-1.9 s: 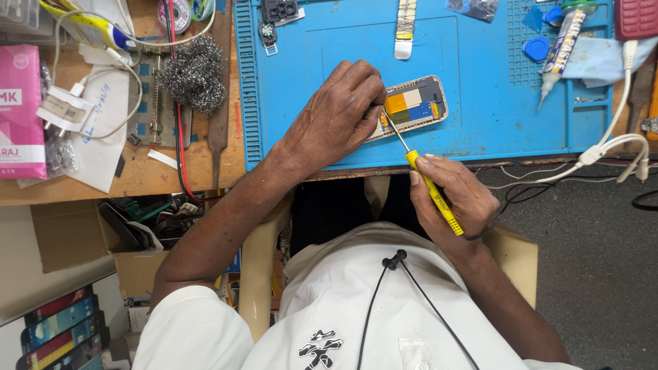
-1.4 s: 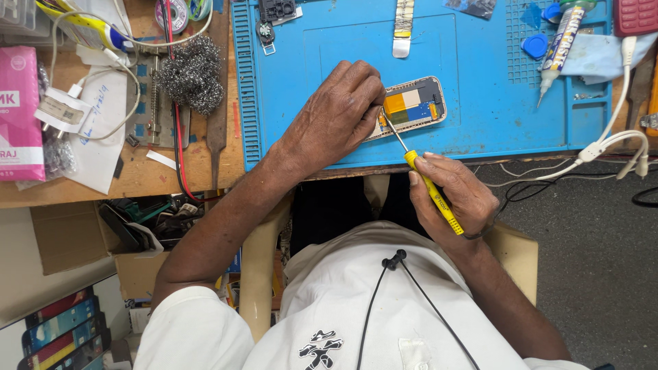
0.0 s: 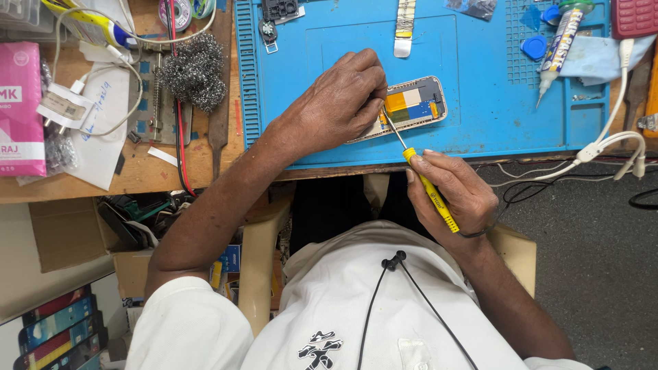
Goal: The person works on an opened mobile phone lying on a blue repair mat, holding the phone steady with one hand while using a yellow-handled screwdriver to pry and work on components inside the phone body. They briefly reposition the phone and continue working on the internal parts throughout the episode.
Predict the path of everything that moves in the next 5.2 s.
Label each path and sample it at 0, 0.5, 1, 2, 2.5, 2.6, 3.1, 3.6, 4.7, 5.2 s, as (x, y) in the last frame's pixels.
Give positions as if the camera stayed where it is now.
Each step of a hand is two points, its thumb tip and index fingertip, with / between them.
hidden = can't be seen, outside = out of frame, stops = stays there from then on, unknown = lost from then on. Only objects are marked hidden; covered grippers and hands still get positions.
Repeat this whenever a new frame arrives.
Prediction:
opened mobile phone: (395, 110) (394, 109) (394, 110) (396, 110) (395, 109) (394, 109) (395, 113) (395, 112) (391, 123) (391, 124)
yellow-handled screwdriver-like tool: (418, 168) (419, 168) (420, 168) (419, 170) (419, 170) (419, 172) (417, 173) (439, 185) (536, 123) (524, 127)
left hand: (383, 98)/(373, 101) (381, 98)/(372, 101) (381, 101)/(374, 101) (377, 104)/(373, 103) (380, 105)/(374, 102) (381, 106)/(374, 102) (380, 112)/(376, 105) (373, 148)/(379, 102) (359, 152)/(374, 131) (358, 147)/(372, 130)
right hand: (412, 171)/(415, 160) (412, 171)/(415, 160) (414, 169)/(419, 161) (412, 168)/(418, 161) (413, 171)/(417, 163) (413, 171)/(418, 164) (411, 174)/(415, 165) (431, 183)/(437, 174) (542, 121)/(527, 112) (536, 117)/(523, 119)

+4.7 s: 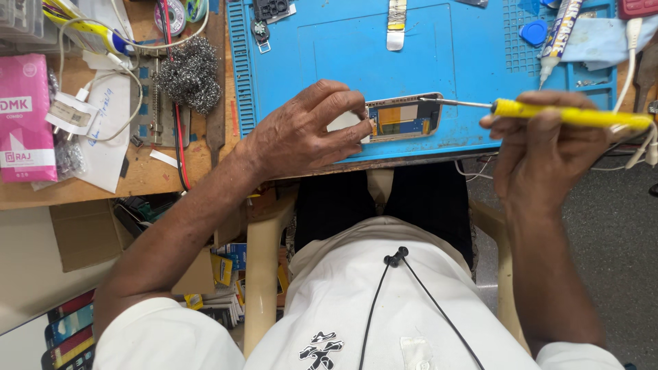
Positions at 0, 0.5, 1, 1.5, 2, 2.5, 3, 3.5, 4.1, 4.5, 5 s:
opened mobile phone: (387, 118) (386, 119) (381, 115) (384, 115) (384, 95) stops
yellow-handled screwdriver-like tool: (535, 112) (523, 116) (519, 136) (427, 182) (437, 151) (435, 146) stops
left hand: (355, 148)/(368, 127) (354, 144)/(367, 126) (354, 145)/(366, 116) (374, 111)/(368, 106) (370, 94)/(363, 93) stops
right hand: (540, 110)/(526, 101) (535, 106)/(522, 108) (523, 137)/(520, 123) (419, 180)/(428, 171) (429, 150)/(434, 139) (427, 145)/(431, 133) stops

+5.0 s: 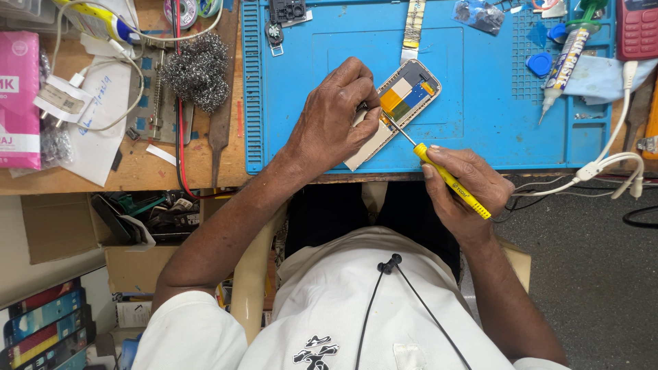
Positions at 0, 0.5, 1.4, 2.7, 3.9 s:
yellow-handled screwdriver-like tool: (435, 163) (436, 163) (436, 164) (444, 157) (448, 158)
right hand: (426, 164)/(432, 153) (427, 163)/(433, 153) (427, 162)/(432, 153) (443, 165)/(439, 144) (447, 166)/(442, 146)

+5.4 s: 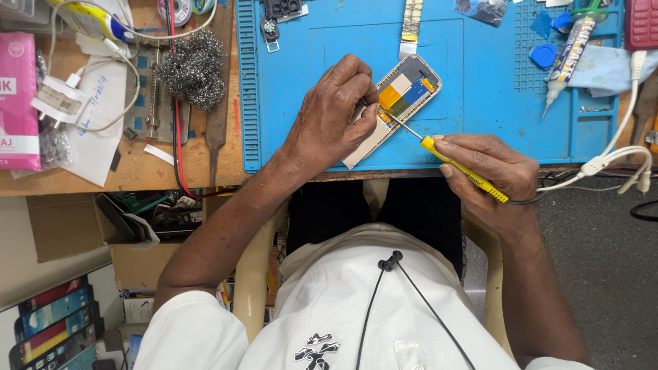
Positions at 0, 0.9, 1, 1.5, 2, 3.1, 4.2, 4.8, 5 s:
yellow-handled screwdriver-like tool: (443, 154) (439, 153) (442, 152) (444, 153) (456, 144) (452, 154) (449, 170) (444, 171) (442, 170)
left hand: (372, 105)/(369, 105) (371, 105)/(368, 104) (370, 105)/(368, 105) (372, 110)/(369, 106) (371, 112)/(367, 110) (370, 113)/(367, 112) (375, 125)/(371, 117) (379, 157)/(366, 135) (381, 158)/(367, 131)
right hand: (443, 163)/(440, 143) (439, 161)/(437, 140) (441, 161)/(437, 140) (444, 162)/(440, 140) (455, 152)/(450, 131) (450, 160)/(444, 140) (452, 175)/(451, 158) (445, 178)/(444, 159) (443, 176)/(443, 158)

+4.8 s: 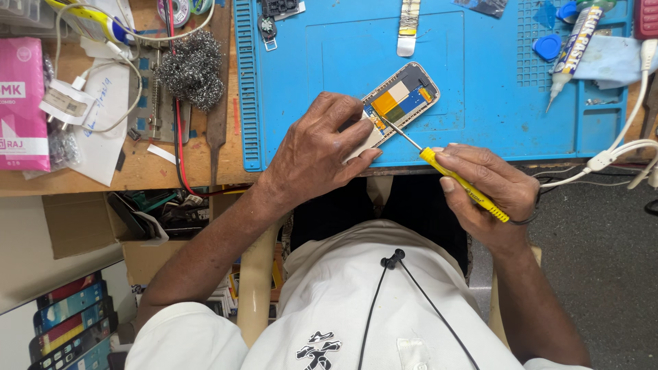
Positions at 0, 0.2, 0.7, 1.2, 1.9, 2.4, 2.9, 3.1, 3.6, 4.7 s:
yellow-handled screwdriver-like tool: (443, 168) (442, 166) (440, 165) (440, 167) (465, 150) (480, 57) (427, 41) (416, 39) (402, 41) (376, 44)
left hand: (378, 153)/(364, 132) (380, 155)/(366, 128) (379, 156)/(369, 121) (378, 155)/(367, 129) (367, 156)/(358, 134) (353, 152)/(353, 134) (354, 149)/(349, 135) stops
right hand: (445, 174)/(444, 155) (443, 172)/(442, 154) (443, 171)/(441, 153) (441, 173)/(439, 154) (462, 151)/(460, 131) (488, 46)/(471, 57) (438, 15)/(423, 30) (423, 15)/(415, 31) (396, 20)/(395, 35) (366, 32)/(368, 47)

